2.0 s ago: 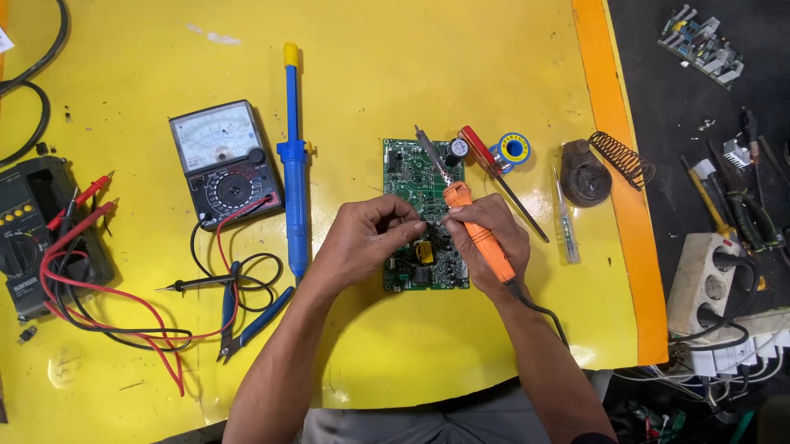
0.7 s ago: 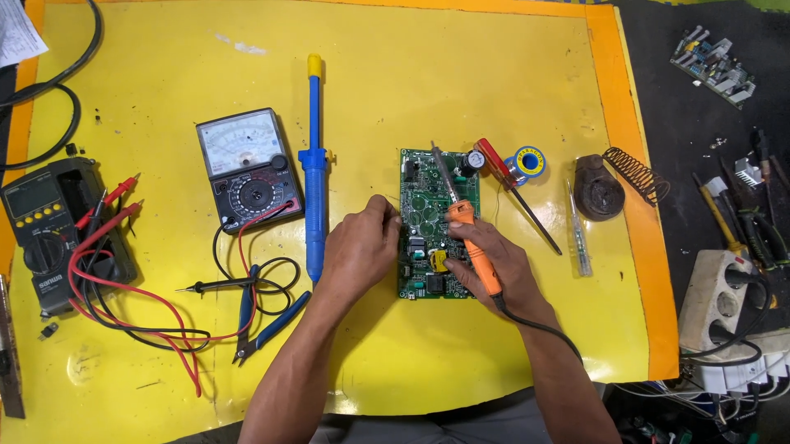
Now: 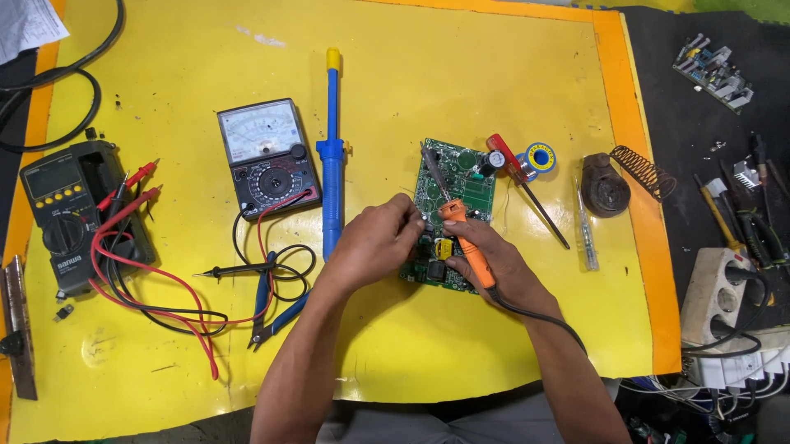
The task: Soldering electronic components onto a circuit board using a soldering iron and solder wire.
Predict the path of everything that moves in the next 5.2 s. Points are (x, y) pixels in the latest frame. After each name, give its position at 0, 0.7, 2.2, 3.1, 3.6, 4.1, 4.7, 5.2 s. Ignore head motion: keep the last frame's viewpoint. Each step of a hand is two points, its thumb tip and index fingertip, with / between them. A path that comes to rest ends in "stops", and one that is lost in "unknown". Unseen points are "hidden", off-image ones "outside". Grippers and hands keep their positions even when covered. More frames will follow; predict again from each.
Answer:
orange soldering iron: (464, 237) (469, 208) (533, 194) (492, 225) (522, 221) (558, 247) (550, 247) (545, 247)
green circuit board: (449, 216) (442, 208) (443, 201) (440, 196) stops
left hand: (417, 223)/(416, 228) (420, 205)/(425, 208) (400, 241)/(398, 248) (450, 226)/(450, 233) (436, 222)/(435, 224) (425, 228)/(426, 227) stops
right hand: (453, 259)/(451, 218) (436, 238)/(457, 191) (502, 204)/(525, 179) (470, 230)/(480, 215) (500, 225)/(509, 210) (544, 235)/(545, 233) (536, 236)/(535, 236) (531, 236)/(531, 239)

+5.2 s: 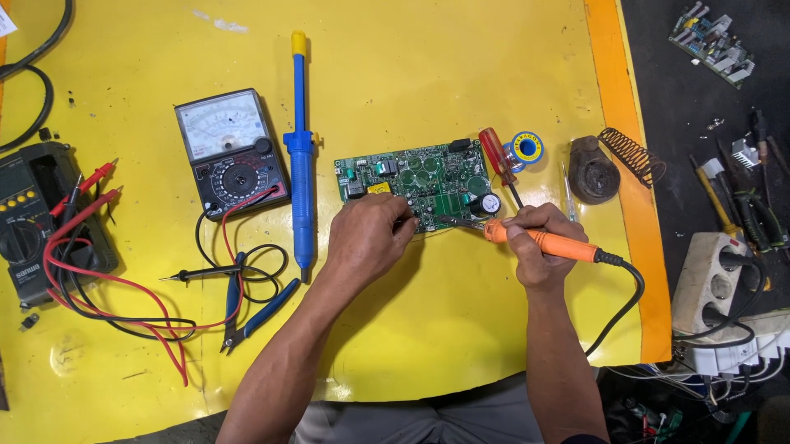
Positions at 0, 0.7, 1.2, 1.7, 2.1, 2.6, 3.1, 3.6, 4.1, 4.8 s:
left hand: (408, 225)/(407, 224) (408, 225)/(408, 223) (408, 223)/(410, 221) (407, 216)/(409, 215) (404, 210)/(406, 208) stops
right hand: (514, 227)/(515, 230) (513, 225)/(513, 228) (518, 226)/(518, 227) (515, 226)/(514, 228) (514, 220)/(513, 221) (507, 218)/(507, 220) (506, 219)/(505, 220) (509, 216)/(507, 213) (503, 217)/(500, 214) (499, 217)/(497, 215)

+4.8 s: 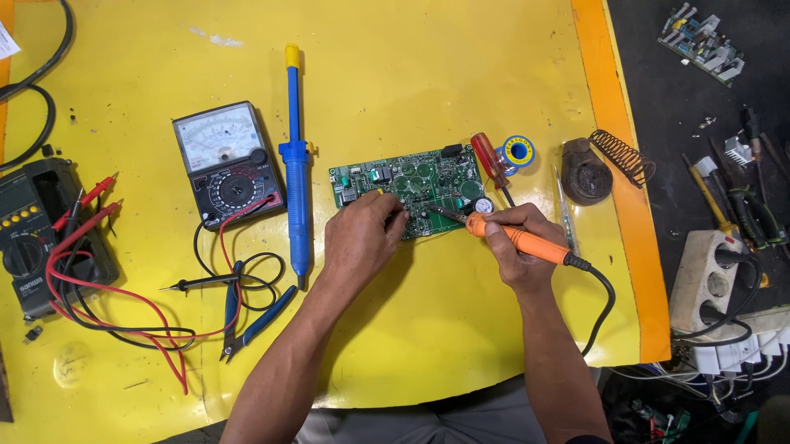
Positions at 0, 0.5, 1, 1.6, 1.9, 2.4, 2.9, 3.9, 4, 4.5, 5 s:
right hand: (491, 220)/(489, 219) (494, 220)/(492, 221) (494, 220)/(492, 219) (501, 219)/(497, 215) (502, 221)/(499, 216) (494, 221)/(494, 219) (509, 219)/(505, 215) (495, 222)/(493, 219) stops

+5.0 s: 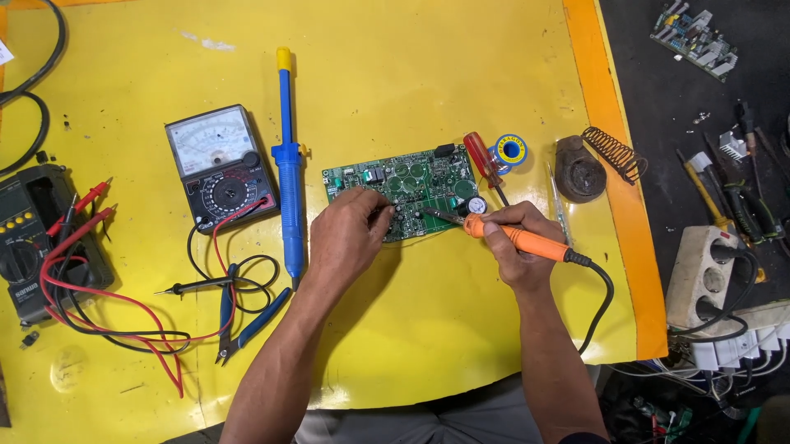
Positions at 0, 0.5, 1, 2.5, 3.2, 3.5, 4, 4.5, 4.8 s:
orange soldering iron: (506, 234) (509, 234) (506, 235) (471, 201) (586, 138) (588, 107) (529, 159) (513, 170) (508, 171)
left hand: (385, 211)/(388, 204) (389, 211)/(391, 205) (393, 214)/(395, 212) (386, 207)/(390, 206) (408, 191)/(409, 192) (415, 168)/(414, 169) (401, 169)/(396, 169) (396, 175)/(392, 176) (399, 175)/(395, 177)
right hand: (489, 221)/(488, 219) (491, 216)/(488, 215) (490, 219)/(487, 216) (453, 219)/(453, 185) (563, 144)/(571, 114) (584, 100)/(582, 73) (534, 142)/(507, 144) (508, 152)/(491, 158) (499, 154)/(487, 161)

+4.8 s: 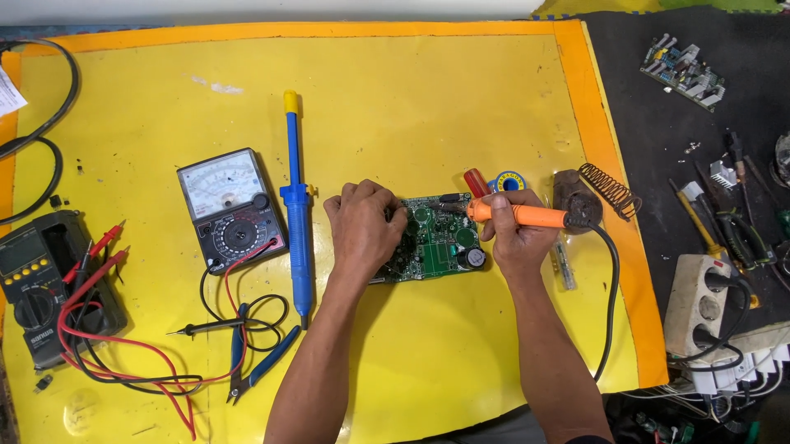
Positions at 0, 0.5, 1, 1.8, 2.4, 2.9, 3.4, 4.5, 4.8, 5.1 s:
right hand: (498, 197)/(487, 202) (495, 200)/(484, 201) (494, 200)/(484, 201) (493, 200)/(482, 203) (480, 202)/(478, 204) (487, 201)/(481, 205) stops

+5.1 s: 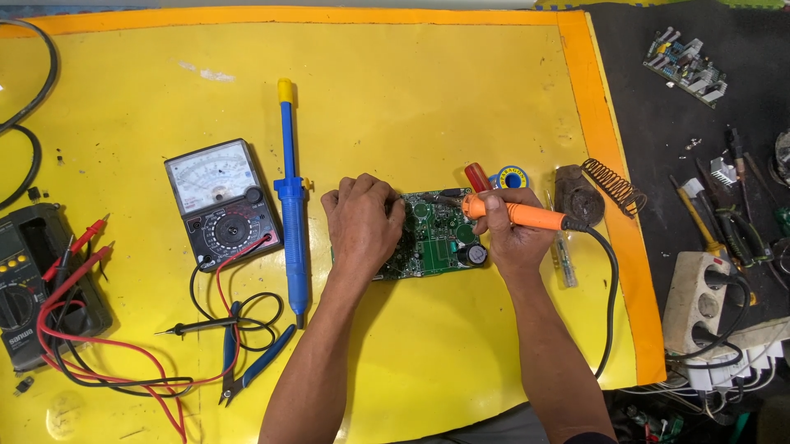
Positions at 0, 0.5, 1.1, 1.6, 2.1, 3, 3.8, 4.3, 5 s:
orange soldering iron: (504, 211) (501, 210) (508, 209) (508, 209) (502, 210) (487, 220) (486, 220) (495, 218) (500, 219)
left hand: (399, 204)/(396, 204) (400, 206)/(395, 206) (399, 206)/(394, 206) (390, 205)/(388, 206) (385, 200)/(383, 203) (385, 222)/(386, 220) stops
right hand: (489, 196)/(482, 198) (488, 196)/(481, 197) (497, 194)/(486, 198) (495, 195)/(486, 195) (481, 198)/(479, 198) (470, 211)/(467, 210) (468, 213)/(465, 211) (477, 209)/(473, 207) (482, 206)/(479, 207)

